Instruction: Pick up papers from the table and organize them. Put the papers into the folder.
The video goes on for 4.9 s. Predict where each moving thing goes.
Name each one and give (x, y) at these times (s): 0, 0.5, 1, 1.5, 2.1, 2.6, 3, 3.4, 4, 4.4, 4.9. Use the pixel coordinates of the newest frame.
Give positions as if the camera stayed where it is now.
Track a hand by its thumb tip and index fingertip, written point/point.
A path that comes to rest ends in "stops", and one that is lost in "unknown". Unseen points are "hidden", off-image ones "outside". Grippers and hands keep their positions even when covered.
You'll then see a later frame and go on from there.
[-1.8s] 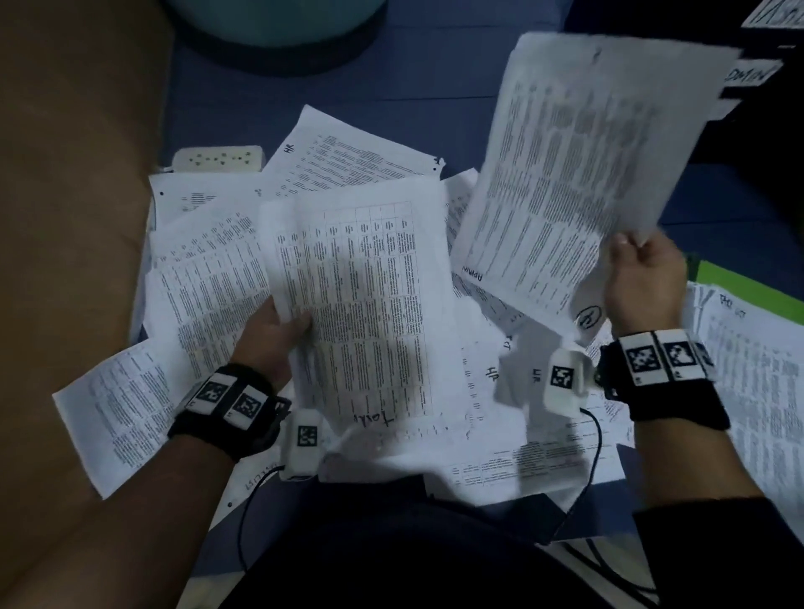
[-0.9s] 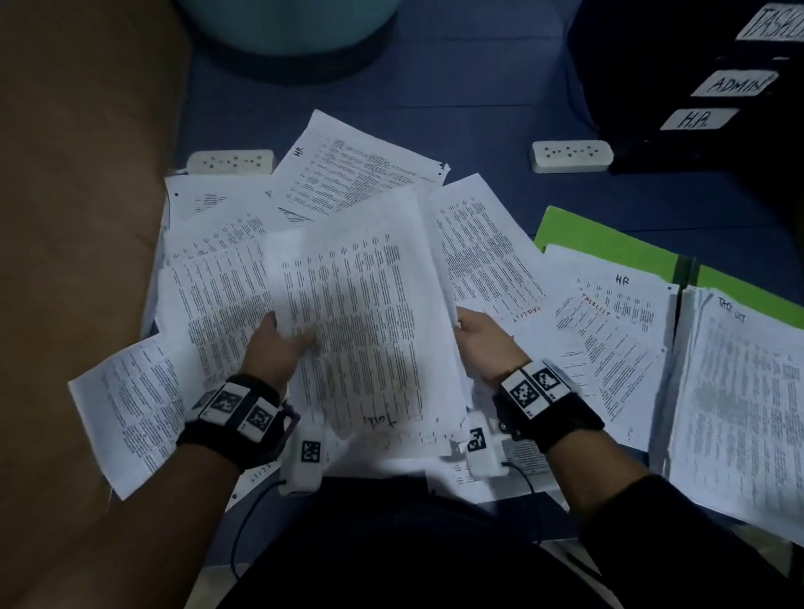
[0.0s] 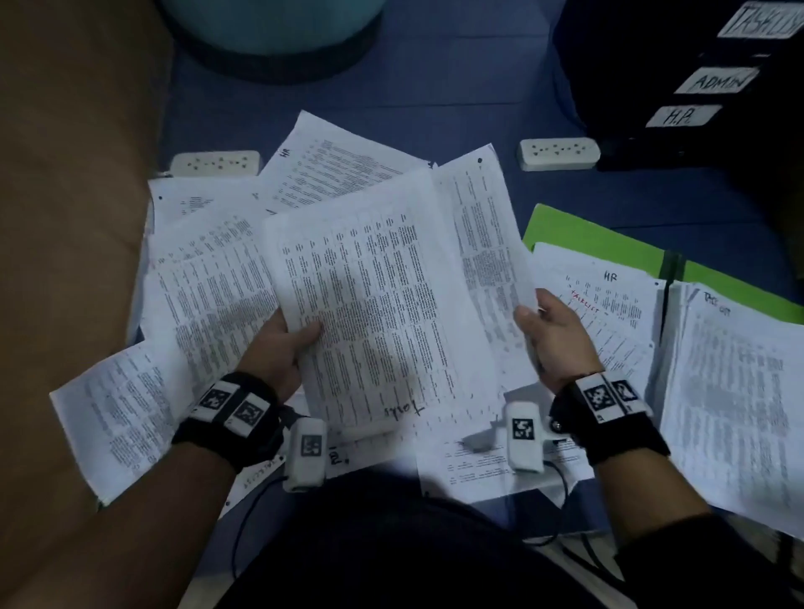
stack of printed papers: (383, 304) (362, 330) (363, 338) (341, 289) (479, 293) (464, 308) (460, 306) (537, 301) (689, 397) (714, 367) (714, 367)
printed sheet with red Tasklist label: (502, 237) (513, 231) (516, 249) (389, 303) hidden hidden hidden hidden hidden hidden hidden
left hand: (316, 326)/(325, 301) (324, 330)/(320, 315) (327, 330)/(293, 278) (359, 319)/(352, 290) (404, 332)/(409, 293) (416, 348)/(396, 317) (399, 346)/(395, 311) (488, 330)/(490, 333) (718, 411)/(694, 354) (623, 360)/(604, 322) (410, 332)/(395, 308)
right hand: (511, 308)/(506, 295) (508, 276)/(547, 255) (496, 291)/(492, 285) (357, 360)/(351, 328) (553, 332)/(551, 312) (554, 354)/(568, 334) (551, 352)/(562, 313) (661, 355)/(665, 352) outside (729, 363)/(733, 350) (514, 288)/(534, 265)

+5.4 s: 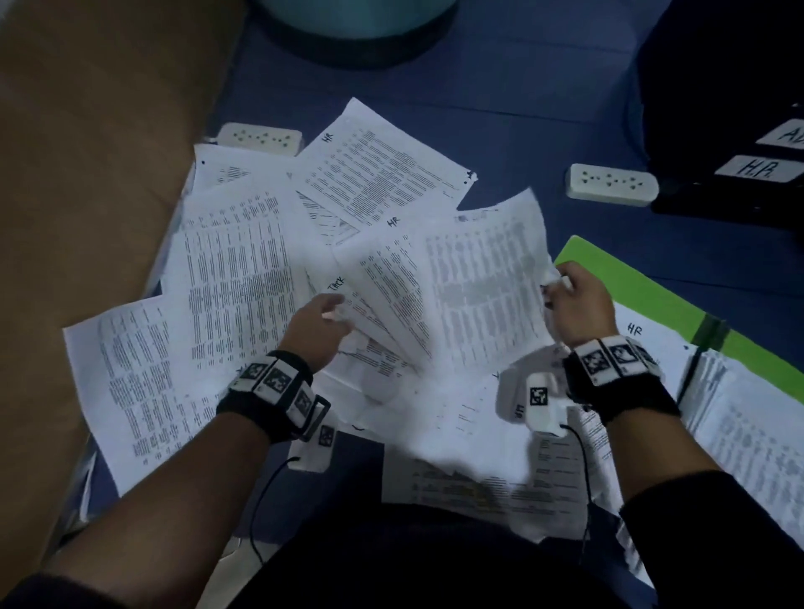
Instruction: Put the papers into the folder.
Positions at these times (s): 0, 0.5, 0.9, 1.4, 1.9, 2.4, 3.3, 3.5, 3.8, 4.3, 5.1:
printed papers headed Task List: (484, 286) (433, 286) (330, 248) (221, 307) (157, 392) (136, 456) (43, 452) (181, 390) (332, 353) (351, 305) (325, 365)
printed sheet marked HR at the bottom: (239, 279) (251, 290) (250, 288) (183, 239) hidden hidden hidden hidden hidden hidden hidden
printed sheet with small Tasklist label: (132, 383) (132, 383) (132, 383) (132, 383) (132, 383) (149, 384) (142, 278) hidden hidden hidden hidden
printed sheet marked Admin in cursive: hidden hidden hidden hidden hidden (44, 331) (44, 331) (44, 331) (228, 266) (251, 260) (288, 362)
left hand: (348, 320)/(343, 298) (244, 317)/(175, 286) (235, 320)/(166, 281) (227, 292)/(210, 272) (196, 376)/(192, 360) (172, 436)/(108, 418) (184, 404)/(179, 375) (218, 368)/(236, 339) (235, 292)/(219, 271) (268, 259)/(231, 219) (320, 333)/(299, 301)
right hand: (557, 286)/(541, 280) (503, 280)/(540, 305) (494, 288)/(482, 273) (340, 322)/(351, 304) (307, 358)/(314, 341) (304, 372)/(310, 351) (354, 356)/(346, 324) (395, 352)/(395, 321) (455, 350)/(459, 333) (460, 344)/(457, 332) (477, 365)/(474, 348)

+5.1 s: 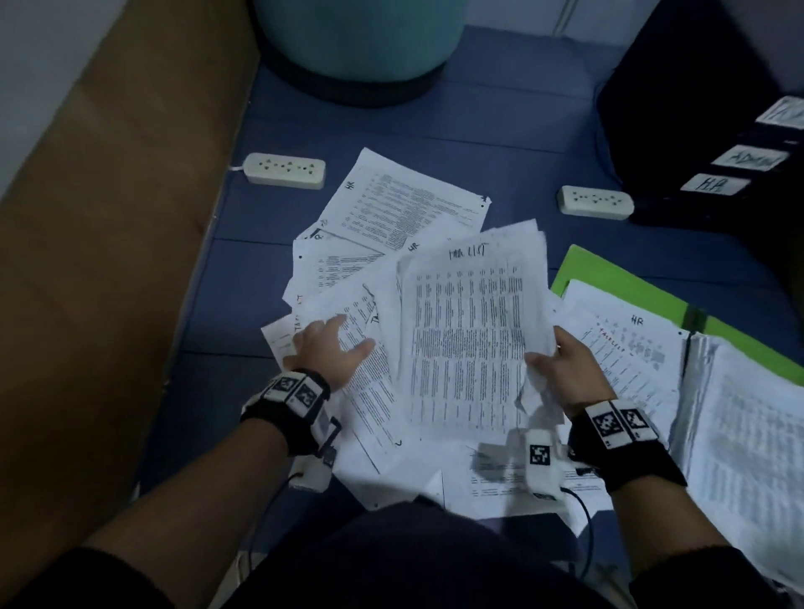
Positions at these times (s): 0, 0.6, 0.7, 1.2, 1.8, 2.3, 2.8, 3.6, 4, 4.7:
printed papers headed Task List: (471, 333) (425, 359) (426, 370) (409, 393) (399, 390) hidden hidden hidden hidden hidden
printed sheet marked Admin in cursive: (358, 364) hidden hidden hidden hidden hidden (422, 411) stops
printed papers headed HR: (476, 294) (476, 294) (476, 294) (493, 299) (484, 271) (434, 346) (502, 295) (498, 301) (466, 338) (752, 438)
left hand: (373, 339)/(344, 313) (376, 361)/(376, 341) (373, 371)/(375, 351) (353, 403)/(346, 380) (353, 380)/(368, 355) (382, 352)/(382, 348) (435, 323)/(419, 276) (395, 312)/(391, 272) (381, 359)/(386, 330) (691, 416)/(690, 393)
right hand: (526, 355)/(521, 340) (554, 383)/(551, 364) (550, 394)/(544, 361) (489, 389)/(489, 354) (505, 343)/(487, 336) (458, 371)/(464, 329) (567, 308)/(577, 282) (575, 327)/(581, 296) (523, 378)/(522, 354) outside

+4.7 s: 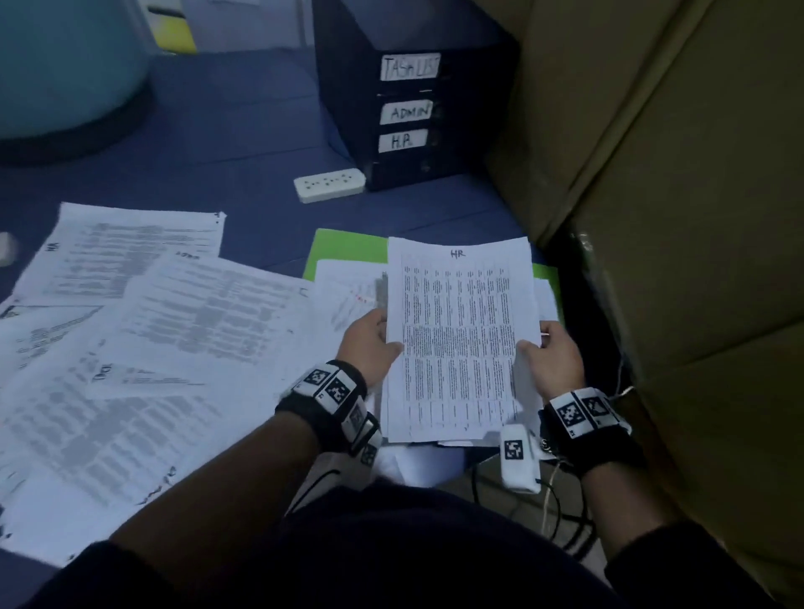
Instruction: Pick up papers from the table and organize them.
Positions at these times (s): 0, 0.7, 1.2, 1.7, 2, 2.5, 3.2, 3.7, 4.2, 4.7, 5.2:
printed papers headed HR: (459, 339) (497, 347) stops
printed sheet labeled ADMIN: (214, 314) (214, 314) (214, 314) (214, 314) (180, 335) (92, 409) (90, 420) hidden hidden hidden hidden
printed sheet with red HR label: hidden hidden hidden hidden hidden (201, 312) (187, 274) (117, 412) (146, 402) (96, 417) hidden
printed sheet labeled Task List: hidden hidden hidden hidden hidden hidden hidden (194, 297) (229, 310) (189, 259) (67, 403)
left hand: (398, 343)/(398, 323) (374, 341)/(359, 313) (142, 391)/(131, 369) (119, 415)/(109, 389) (125, 378)/(78, 366) (19, 412)/(12, 396) outside/(11, 403) (34, 415)/(15, 399) (68, 426)/(28, 389) outside/(20, 429) outside/(14, 413)
right hand: (526, 340)/(528, 330) (492, 323)/(502, 311) (240, 379)/(248, 344) (219, 414)/(231, 376) (192, 397)/(204, 397) (224, 332)/(237, 304) (239, 266)/(234, 263) (166, 359)/(195, 352) (259, 301)/(260, 284) (264, 249)/(263, 250) (172, 386)/(170, 381)

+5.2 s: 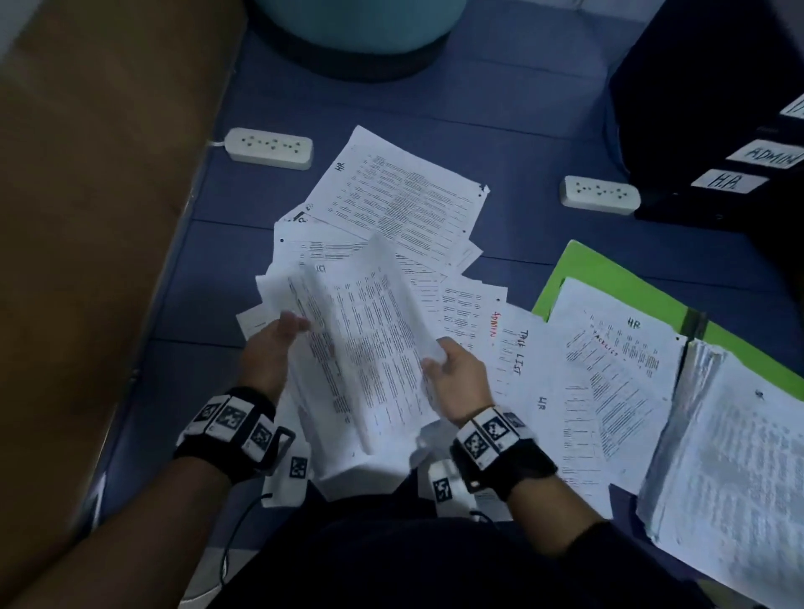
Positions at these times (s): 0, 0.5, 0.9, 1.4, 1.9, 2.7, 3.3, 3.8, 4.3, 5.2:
printed sheet marked Admin in cursive: (353, 363) (353, 363) (418, 279) (434, 282) (451, 294) (457, 263) (326, 357) (319, 351) (300, 355) hidden
printed sheet labeled Task List: (371, 345) (295, 372) (304, 382) (313, 396) hidden hidden hidden hidden hidden hidden
printed sheet labeled Task List: hidden (410, 362) (504, 310) (542, 212) (346, 358) (330, 365) hidden hidden hidden hidden
punched printed sheet labeled HR: (400, 201) (400, 201) (400, 201) (400, 201) (400, 201) (400, 201) (400, 201) (422, 181) (367, 262) (304, 344)
printed sheet with table: hidden hidden hidden hidden hidden hidden (401, 259) (401, 259) (410, 244) (426, 219)
left hand: (292, 296)/(316, 326) (251, 363)/(233, 341) (239, 377)/(214, 309) (256, 383)/(270, 349) (274, 334)/(290, 351) (256, 381)/(279, 339) (288, 350)/(261, 324) (277, 355)/(255, 325) (276, 329)/(282, 313) (253, 342)/(211, 297)
right hand: (427, 356)/(422, 348) (422, 356)/(440, 326) (537, 288)/(537, 288) (654, 267)/(633, 247) (384, 435)/(370, 446) (529, 284)/(523, 283) (406, 302)/(416, 299) (446, 245)/(446, 233) (341, 333)/(338, 332) (490, 263)/(484, 263)

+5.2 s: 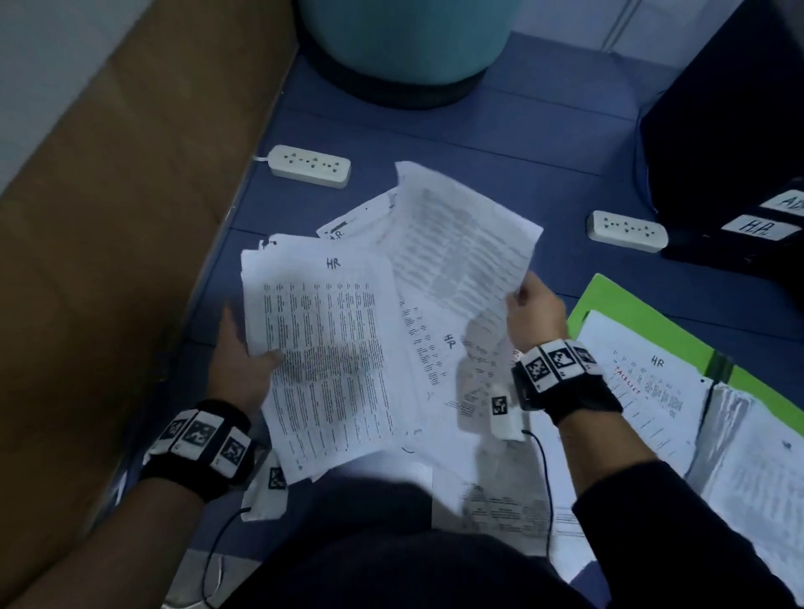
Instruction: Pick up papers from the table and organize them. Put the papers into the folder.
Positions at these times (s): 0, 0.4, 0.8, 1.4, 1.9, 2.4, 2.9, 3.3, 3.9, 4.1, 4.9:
punched printed sheet labeled HR: (333, 358) (407, 390) (549, 458) (654, 406) (707, 359) (574, 382) (740, 455) (763, 532) (782, 526) stops
printed sheet with table: (459, 245) (535, 284) (669, 414) hidden hidden hidden hidden hidden hidden hidden hidden
printed sheet labeled HR: (433, 352) (433, 352) (433, 352) (433, 352) (433, 352) (433, 352) (433, 352) (433, 352) (433, 352) (433, 352) (414, 397)
left hand: (283, 351)/(247, 305) (331, 335)/(354, 315) (443, 331)/(490, 329) (539, 366)/(574, 362) (571, 356)/(585, 317) (503, 393)/(499, 361) (692, 434)/(694, 411) (775, 537)/(724, 453) (546, 405)/(539, 369) (418, 376)/(410, 343) (376, 338)/(384, 314)
right hand: (518, 292)/(512, 292) (616, 314)/(629, 331) (680, 396)/(676, 415) (711, 399)/(745, 361) (756, 385)/(780, 369) (629, 423)/(640, 387) outside outside (687, 456)/(690, 439) (537, 408)/(540, 397) (496, 368)/(493, 364)

